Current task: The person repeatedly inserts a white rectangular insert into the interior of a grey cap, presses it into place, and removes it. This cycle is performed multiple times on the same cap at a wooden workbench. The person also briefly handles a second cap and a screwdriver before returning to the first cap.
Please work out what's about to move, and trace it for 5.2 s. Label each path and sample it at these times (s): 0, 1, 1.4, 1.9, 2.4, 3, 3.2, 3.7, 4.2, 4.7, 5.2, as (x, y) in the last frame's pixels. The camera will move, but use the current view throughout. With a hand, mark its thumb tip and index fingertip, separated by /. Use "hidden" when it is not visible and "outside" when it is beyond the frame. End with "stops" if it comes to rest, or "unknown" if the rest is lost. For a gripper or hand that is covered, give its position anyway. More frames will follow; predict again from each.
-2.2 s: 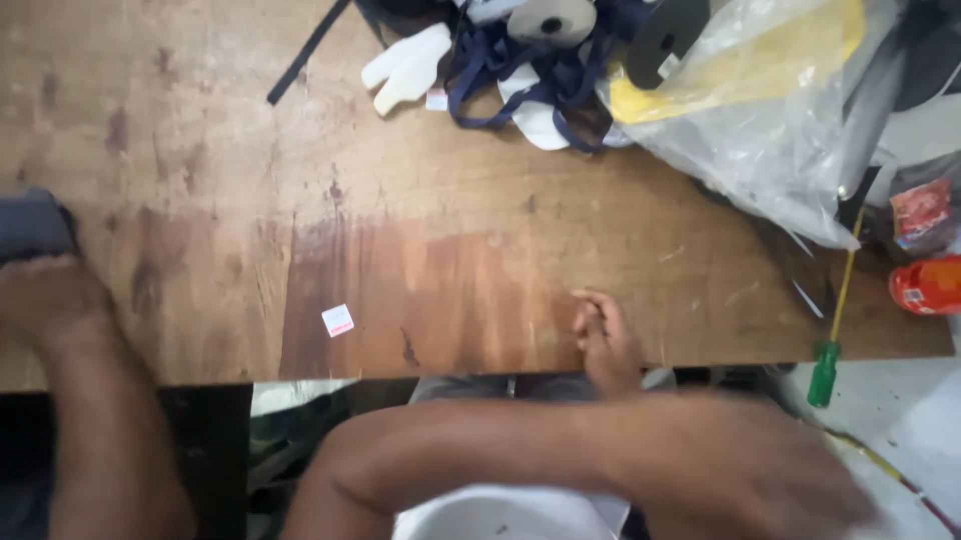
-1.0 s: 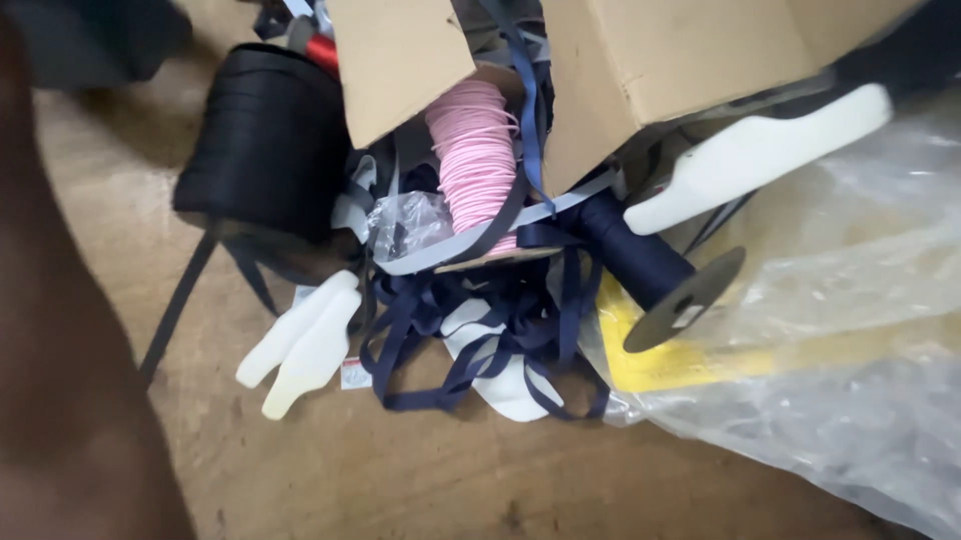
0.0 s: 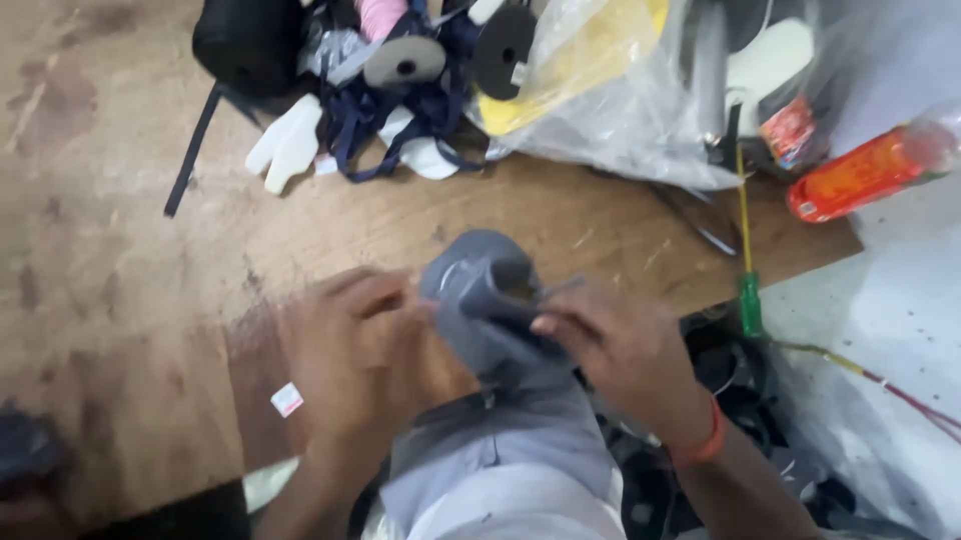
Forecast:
grey fabric shoe upper (cap-like) with white logo: (488, 307) (323, 186) (459, 231) (463, 245) (444, 272) (474, 214) (471, 229) (466, 271) (474, 277) (466, 268) (433, 243)
left hand: (433, 325)/(426, 293) (441, 270)/(448, 226) (441, 291)/(439, 261) (447, 310)/(445, 280) (479, 308)/(464, 272) (475, 299)/(458, 262) (480, 303)/(467, 275) (486, 303)/(476, 266) (479, 321)/(468, 277) (468, 300)/(469, 266) (436, 298)/(446, 269)
right hand: (535, 337)/(547, 313) (535, 330)/(535, 317) (486, 274)/(478, 245) (473, 278)/(476, 264) (431, 295)/(416, 269) (473, 241)/(467, 227) (474, 269)/(473, 258) (475, 282)/(459, 250) (469, 288)/(465, 252) (475, 286)/(468, 262) (488, 314)/(468, 292)

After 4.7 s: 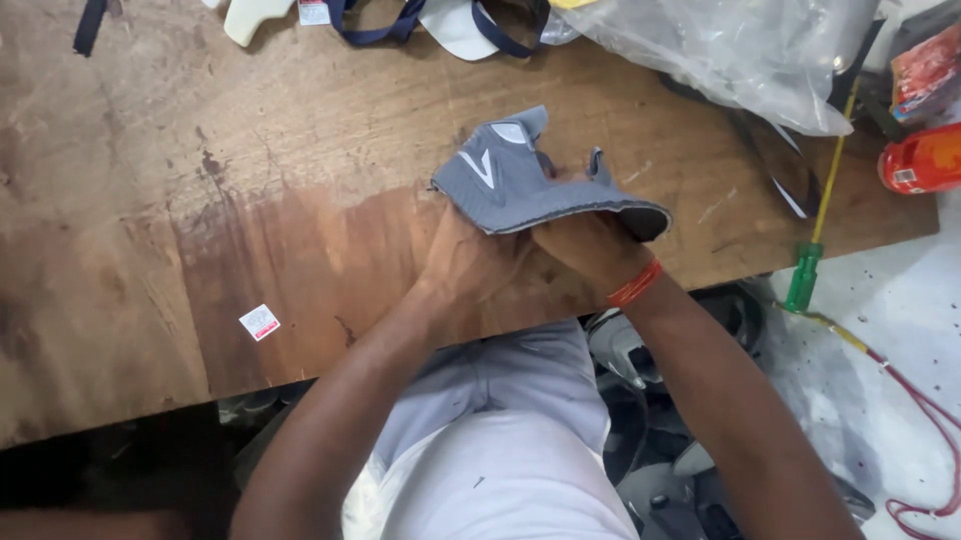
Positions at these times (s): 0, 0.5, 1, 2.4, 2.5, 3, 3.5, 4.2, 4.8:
grey fabric shoe upper (cap-like) with white logo: (533, 183) (492, 142) (512, 187) (510, 203) (515, 198) (523, 240) (534, 212) (582, 171) (456, 165)
left hand: (539, 226)/(548, 184) (499, 218)/(512, 182) (491, 237)/(514, 193) (527, 201)/(514, 194) (519, 198)/(523, 183) (505, 242)/(509, 204) (504, 237)/(510, 192) (550, 255)/(542, 221) (463, 185)/(474, 157)
right hand: (532, 203)/(529, 173) (538, 237)/(517, 207) (532, 223)/(510, 178) (535, 238)/(532, 221) (537, 238)/(530, 210) (528, 242)/(515, 196) (544, 222)/(526, 177) (552, 198)/(543, 164) (521, 193)/(518, 172)

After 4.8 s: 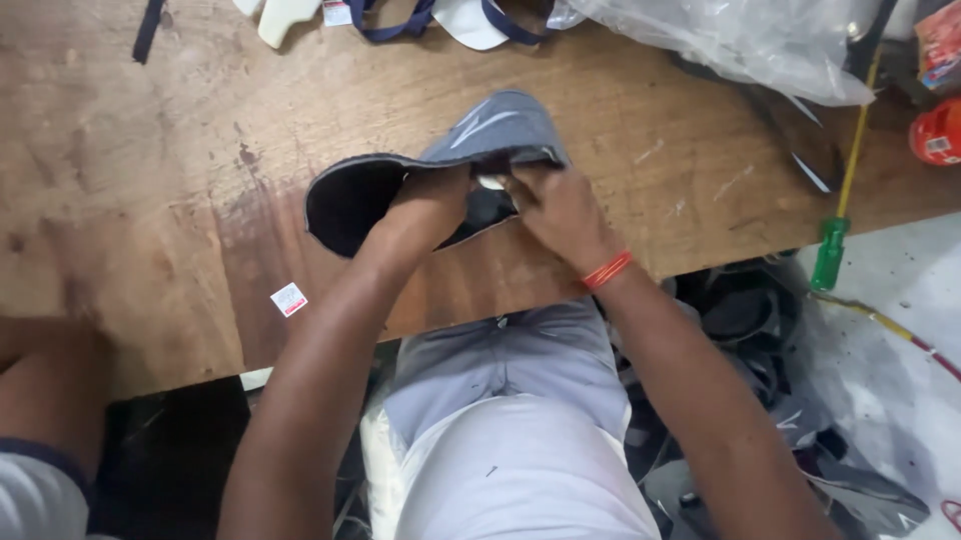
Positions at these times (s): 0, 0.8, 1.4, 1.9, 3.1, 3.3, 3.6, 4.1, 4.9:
grey fabric shoe upper (cap-like) with white logo: (451, 162) (456, 178) (468, 163) (464, 184) (441, 189) (484, 161) (522, 151) (549, 142) (556, 158)
left hand: (461, 182)/(472, 154) (488, 187)/(496, 138) (499, 160)/(506, 124) (588, 171)/(620, 155) (518, 212)/(501, 165) (509, 195)/(480, 152) (481, 178)/(485, 147) (489, 186)/(486, 162) (482, 201)/(486, 174)
right hand: (511, 187)/(508, 167) (524, 213)/(507, 182) (521, 215)/(509, 183) (519, 248)/(543, 191) (500, 136)/(489, 124) (528, 263)/(517, 249) (505, 206)/(481, 158) (528, 137)/(530, 120) (529, 167)/(526, 130)

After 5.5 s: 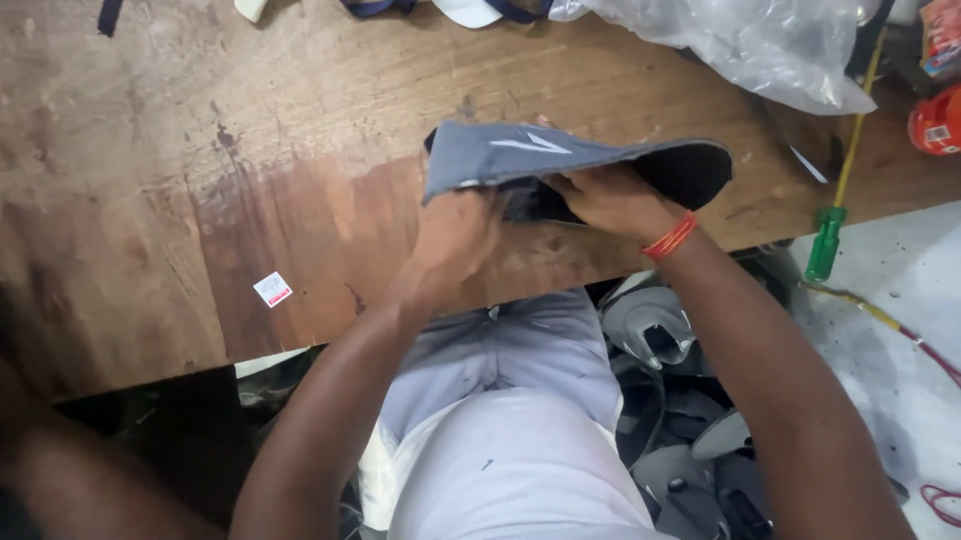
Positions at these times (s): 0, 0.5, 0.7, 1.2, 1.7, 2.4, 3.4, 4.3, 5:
grey fabric shoe upper (cap-like) with white logo: (563, 165) (564, 177) (574, 177) (583, 174) (593, 163) (595, 155) (588, 181) (630, 163) (630, 181)
left hand: (502, 198)/(502, 183) (501, 236)/(508, 208) (522, 232)/(523, 212) (508, 258)/(527, 223) (545, 264)/(520, 247) (580, 284)/(558, 193) (557, 310)/(553, 240) (604, 272)/(588, 191) (618, 279)/(566, 239)
right hand: (541, 181)/(534, 127) (556, 169)/(544, 134) (567, 174)/(557, 143) (579, 195)/(565, 171) (576, 198)/(550, 159) (588, 175)/(571, 143) (547, 217)/(534, 185) (651, 230)/(656, 159) (677, 218)/(646, 170)

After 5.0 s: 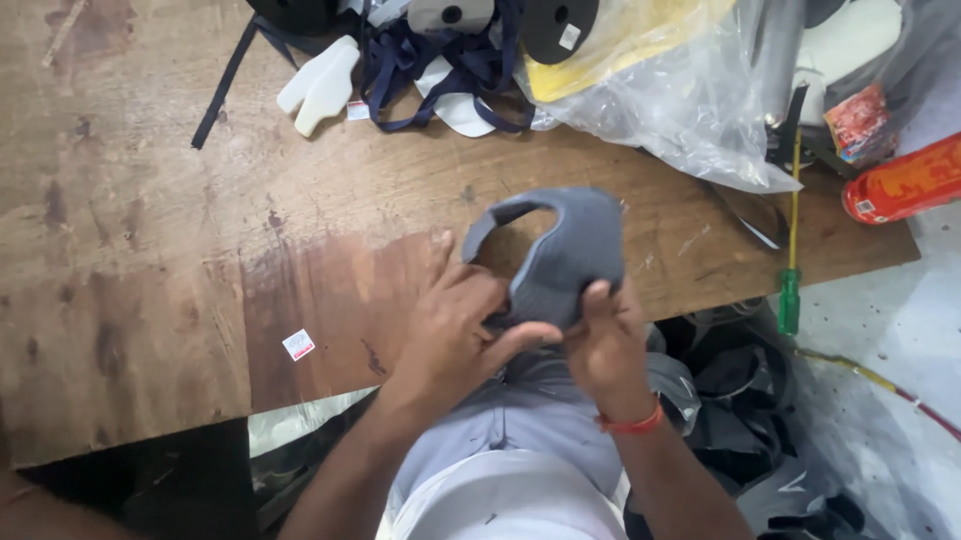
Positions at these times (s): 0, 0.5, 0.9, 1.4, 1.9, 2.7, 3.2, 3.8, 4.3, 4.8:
grey fabric shoe upper (cap-like) with white logo: (556, 255) (530, 218) hidden hidden hidden hidden hidden hidden hidden hidden
grey fabric shoe upper (cap-like) with white logo: hidden hidden hidden hidden hidden (442, 131) (437, 175) (524, 303) (517, 356) (522, 368)
left hand: (545, 328)/(506, 298) (561, 302)/(536, 283) (721, 469)/(785, 433) (490, 244)/(495, 236) (506, 253)/(504, 247) (415, 238)/(357, 220) (461, 242)/(425, 180) (455, 286)/(477, 299) (471, 265)/(430, 190) (450, 233)/(463, 180)
right hand: (598, 284)/(577, 251) (566, 284)/(543, 296) (507, 287)/(501, 292) (535, 240)/(522, 238) (530, 240)/(523, 238) (531, 239)/(526, 240) (535, 238)/(527, 236) (579, 271)/(574, 228) (567, 320)/(550, 286) (571, 337)/(551, 305)

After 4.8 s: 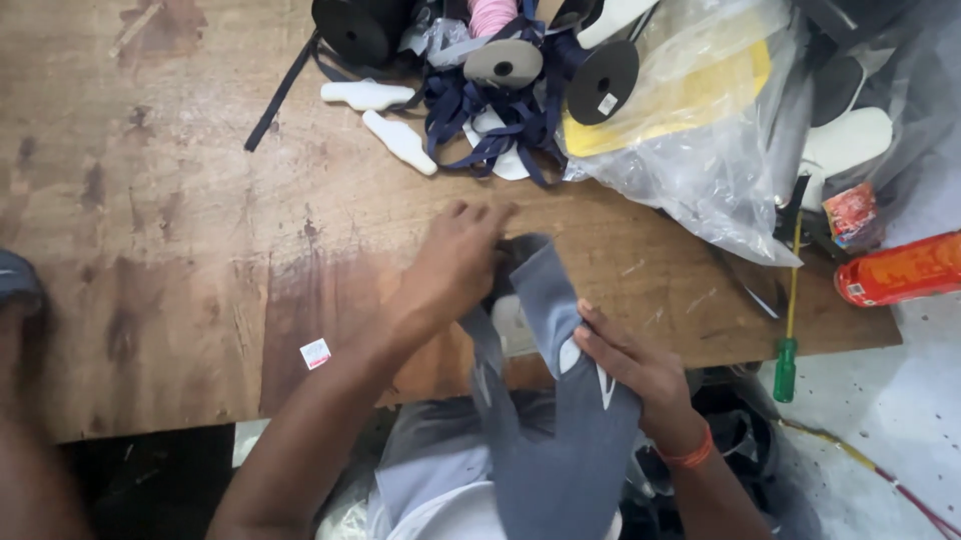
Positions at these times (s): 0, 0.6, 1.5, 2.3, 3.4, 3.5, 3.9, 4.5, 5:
grey fabric shoe upper (cap-like) with white logo: (548, 390) (528, 268) (548, 221) (537, 236) (558, 211) (560, 210) (552, 245) (534, 273) (545, 262)
left hand: (488, 258)/(508, 212) (565, 360)/(566, 334) (525, 262)/(526, 252) (543, 293)/(534, 246) (543, 290)/(535, 252) (544, 290)/(536, 254) (544, 302)/(542, 273) (546, 301)/(547, 266) (525, 306)/(531, 278)
right hand: (596, 366)/(582, 333) (580, 294)/(575, 282) (548, 274)/(544, 248) (542, 269)/(546, 264) (540, 243)/(553, 241) (544, 245)/(557, 245) (543, 269)/(538, 273) (548, 285)/(543, 257) (547, 290)/(538, 276)

